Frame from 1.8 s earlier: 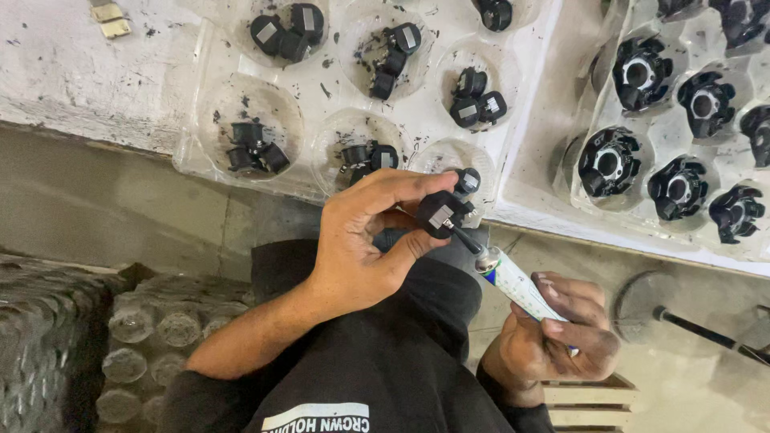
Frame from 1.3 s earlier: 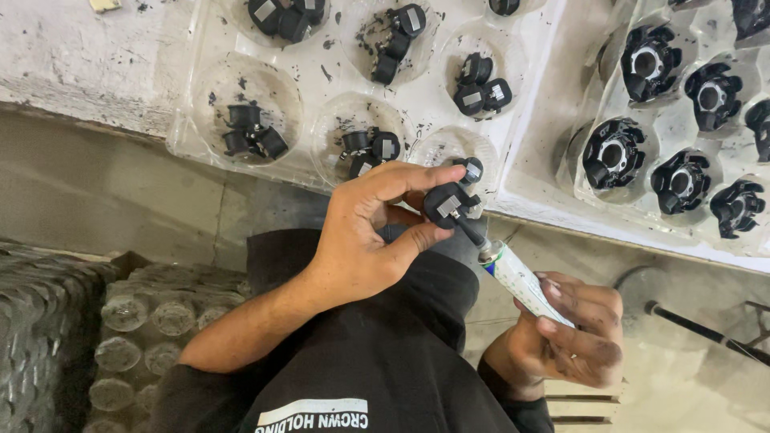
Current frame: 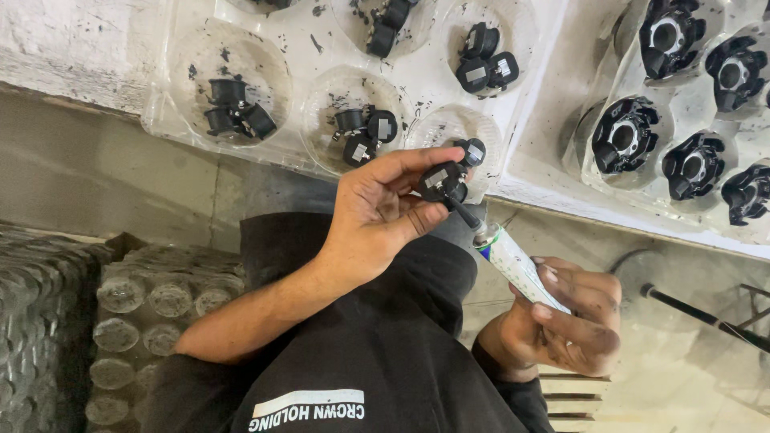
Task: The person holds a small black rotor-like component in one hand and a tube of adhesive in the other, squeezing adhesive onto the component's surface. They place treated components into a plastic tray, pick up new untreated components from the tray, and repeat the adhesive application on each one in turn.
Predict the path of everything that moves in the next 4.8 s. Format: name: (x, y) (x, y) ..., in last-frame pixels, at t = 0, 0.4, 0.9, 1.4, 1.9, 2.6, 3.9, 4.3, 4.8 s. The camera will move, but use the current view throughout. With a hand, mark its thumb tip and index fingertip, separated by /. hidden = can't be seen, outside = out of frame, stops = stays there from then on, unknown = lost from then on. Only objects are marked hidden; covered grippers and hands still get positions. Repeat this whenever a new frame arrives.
white and blue adhesive tube: (511, 262) (519, 268) (516, 261) (543, 256) (586, 266) (601, 266) (507, 206) (508, 209) (507, 213)
small black coil component: (442, 184) (452, 209) (448, 209) (441, 164) (438, 148) (434, 127) stops
small black coil component: hidden (445, 172) (445, 172) (445, 172) (445, 172) (447, 186) (439, 137) (437, 142) (434, 143)
left hand: (446, 211)/(452, 155) (443, 231)/(458, 183) (432, 224)/(450, 190) (441, 182)/(444, 137) (403, 134)/(410, 121) (444, 205)/(446, 162) (428, 161)/(442, 108) (428, 166)/(441, 114) (433, 171)/(437, 115)
right hand: (529, 271)/(550, 305) (545, 284)/(568, 317) (536, 272)/(560, 306) (558, 269)/(587, 306) (593, 291)/(620, 318) (608, 286)/(637, 306) (523, 213)/(545, 243) (538, 222)/(549, 251) (529, 220)/(546, 254)

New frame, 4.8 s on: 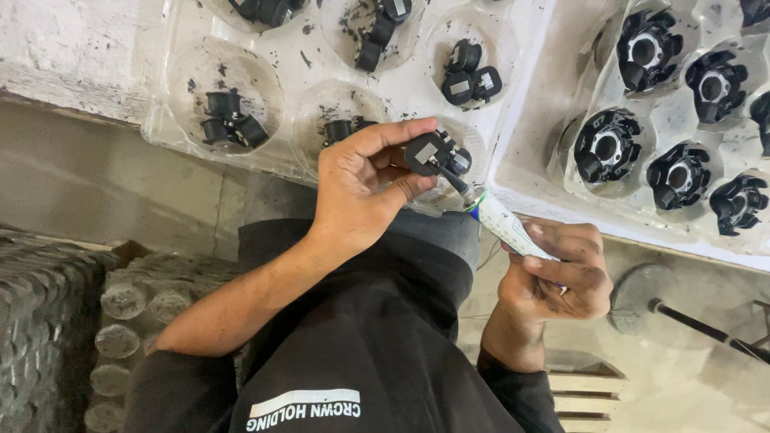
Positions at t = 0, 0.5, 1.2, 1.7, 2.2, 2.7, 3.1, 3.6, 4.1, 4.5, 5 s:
white and blue adhesive tube: (500, 223) (506, 229) (502, 234) (562, 249) (563, 246) (574, 240) (540, 253) (508, 267) (506, 258) stops
small black coil component: (426, 154) (442, 183) (431, 189) (418, 168) (401, 180) hidden hidden hidden hidden hidden hidden
small black coil component: (457, 160) (457, 160) (457, 160) (457, 160) (457, 160) (442, 177) (430, 191) (437, 189) stops
left hand: (428, 182)/(430, 128) (434, 204)/(443, 160) (410, 196)/(438, 177) (420, 187)/(417, 146) (420, 204)/(376, 180) (452, 176)/(454, 156) (440, 213)/(412, 171) (434, 205)/(443, 156) (434, 208)/(445, 158) (433, 204)/(442, 156) (442, 214)/(446, 162)
right hand: (522, 230)/(538, 263) (525, 234)/(554, 272) (516, 240)/(544, 277) (566, 266)/(604, 295) (562, 267)/(599, 295) (578, 261)/(608, 286) (543, 272)/(586, 283) (518, 274)/(556, 306) (527, 265)/(545, 295) (527, 263)/(545, 298) (522, 261)/(545, 295)

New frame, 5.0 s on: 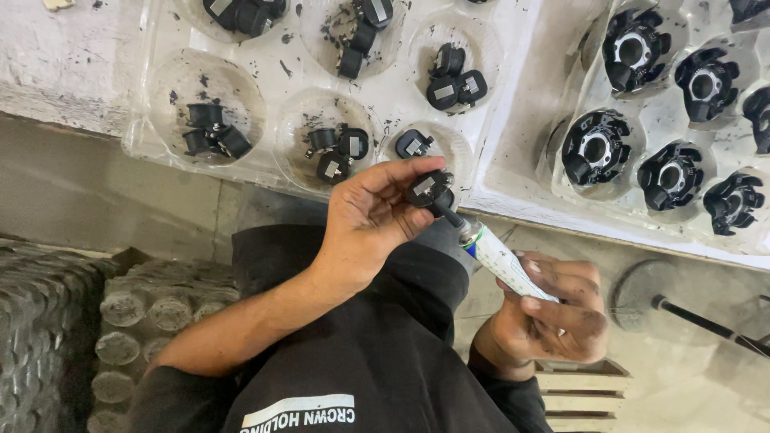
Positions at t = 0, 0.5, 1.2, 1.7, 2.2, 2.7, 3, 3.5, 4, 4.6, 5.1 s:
white and blue adhesive tube: (497, 257) (506, 260) (499, 254) (566, 267) (564, 268) (557, 261) (556, 261) (531, 260) (505, 234) (494, 242) (494, 243)
small black coil component: (430, 191) (439, 212) (428, 208) (443, 168) (445, 177) stops
small black coil component: (449, 60) (449, 60) (449, 60) (449, 60) (449, 60) (431, 97) (418, 121) (395, 168) (427, 159) (428, 172) (427, 170)
left hand: (433, 217)/(436, 165) (429, 232)/(444, 189) (409, 216)/(434, 190) (435, 196)/(442, 149) (434, 174)/(440, 138) (413, 60)/(434, 51) (421, 38)/(443, 31) (435, 181)/(405, 140) (423, 177)/(436, 126) (421, 189)/(436, 140) (419, 195)/(437, 139)
right hand: (515, 263)/(539, 297) (520, 263)/(548, 304) (516, 258)/(541, 294) (566, 282)/(605, 315) (564, 286)/(596, 316) (556, 283)/(588, 308) (560, 282)/(590, 299) (526, 277)/(570, 297) (512, 242)/(544, 275) (513, 261)/(521, 279) (524, 276)/(524, 281)

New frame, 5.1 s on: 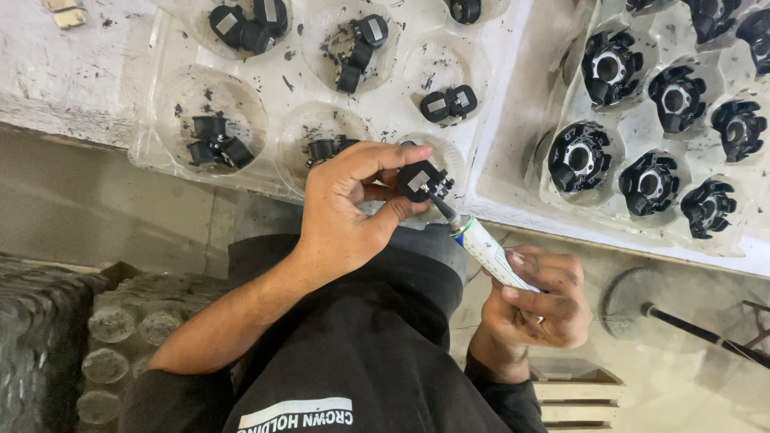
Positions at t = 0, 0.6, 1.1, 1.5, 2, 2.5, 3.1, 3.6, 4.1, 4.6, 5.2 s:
white and blue adhesive tube: (485, 250) (496, 253) (496, 250) (492, 248) (520, 243) (519, 249) (540, 250) (518, 251) (487, 252) stops
small black coil component: (420, 180) (425, 189) (431, 203) (428, 201) (419, 147) (437, 48) stops
small black coil component: (436, 106) (436, 106) (436, 106) (436, 106) (436, 106) (436, 106) (444, 83) (414, 173) (428, 185) stops
left hand: (413, 204)/(429, 151) (427, 215)/(431, 164) (422, 220)/(435, 183) (415, 211)/(430, 183) (423, 173)/(423, 126) (423, 40)/(438, 33) (431, 90)/(430, 64) (427, 192)/(421, 152) (415, 201)/(422, 155) (416, 206)/(428, 163) (415, 206)/(427, 160)
right hand: (514, 282)/(514, 287) (508, 261)/(530, 291) (512, 258)/(529, 289) (504, 252)/(524, 285) (514, 252)/(551, 282) (517, 262)/(551, 289) (540, 268)/(572, 292) (518, 264)/(553, 282) (498, 258)/(522, 289) stops

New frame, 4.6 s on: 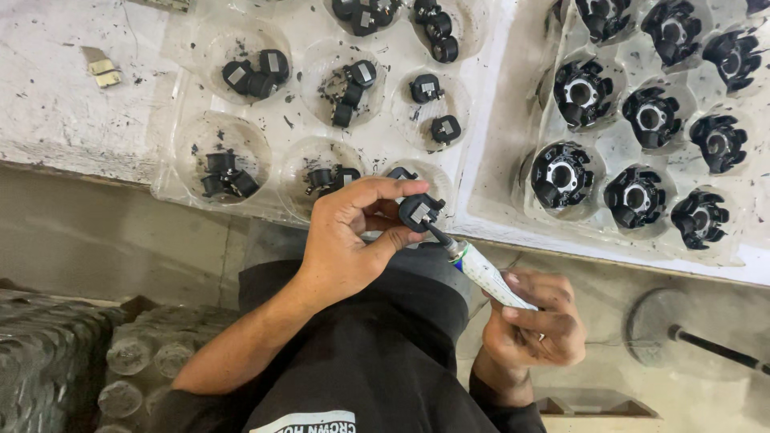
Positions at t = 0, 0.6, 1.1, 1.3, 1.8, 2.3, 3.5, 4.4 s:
white and blue adhesive tube: (482, 272) (486, 274) (497, 277) (501, 284) (494, 277) (485, 271) (534, 209) (538, 237)
small black coil component: (419, 212) (417, 211) (416, 219) (427, 225) (425, 230) (419, 227) (404, 118) hidden
left hand: (413, 230)/(420, 190) (412, 230)/(420, 187) (420, 241)/(420, 195) (423, 246)/(430, 203) (416, 246)/(430, 214) (408, 236)/(423, 212) (418, 142)/(383, 115) (443, 120)/(458, 102)
right hand: (496, 280)/(517, 310) (496, 278)/(518, 310) (502, 282)/(533, 314) (512, 287)/(538, 321) (507, 281)/(525, 316) (499, 279)/(519, 311) (562, 236)/(566, 219) (541, 251)/(566, 254)

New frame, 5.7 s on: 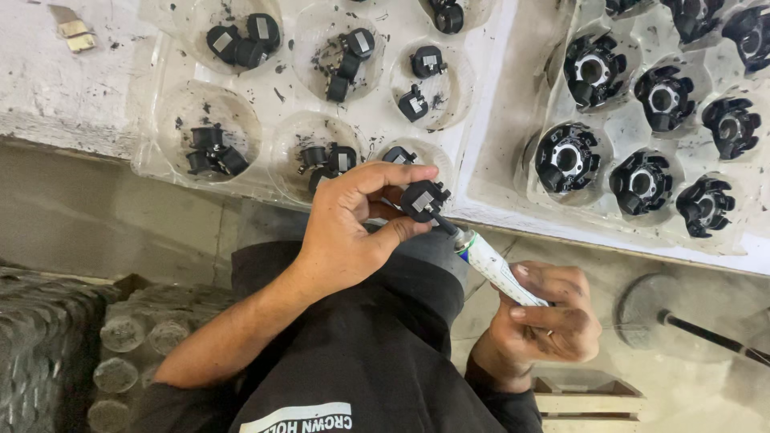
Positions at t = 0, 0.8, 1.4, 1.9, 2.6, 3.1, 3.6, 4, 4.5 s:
white and blue adhesive tube: (490, 263) (491, 261) (497, 252) (493, 256) (557, 263) (551, 258) (514, 240) (533, 225) (481, 251)
small black coil component: (423, 200) (418, 194) (431, 211) (425, 212) (451, 83) (452, 97) stops
small black coil component: (360, 43) (360, 43) (360, 43) (360, 43) (360, 43) (360, 43) (369, 40) (349, 82) (371, 185)
left hand: (420, 221)/(431, 174) (426, 218)/(428, 169) (423, 227)/(434, 192) (412, 220)/(433, 198) (447, 110)/(450, 67) (434, 99)/(436, 71) (376, 50)/(369, 13) (374, 106)/(331, 69) (395, 202)/(395, 153)
right hand: (512, 264)/(528, 306) (503, 265)/(529, 303) (505, 255)/(530, 299) (502, 257)/(530, 303) (549, 276)/(586, 311) (545, 271)/(579, 304) (511, 254)/(549, 285) (533, 250)/(572, 262) (491, 260)/(522, 291)

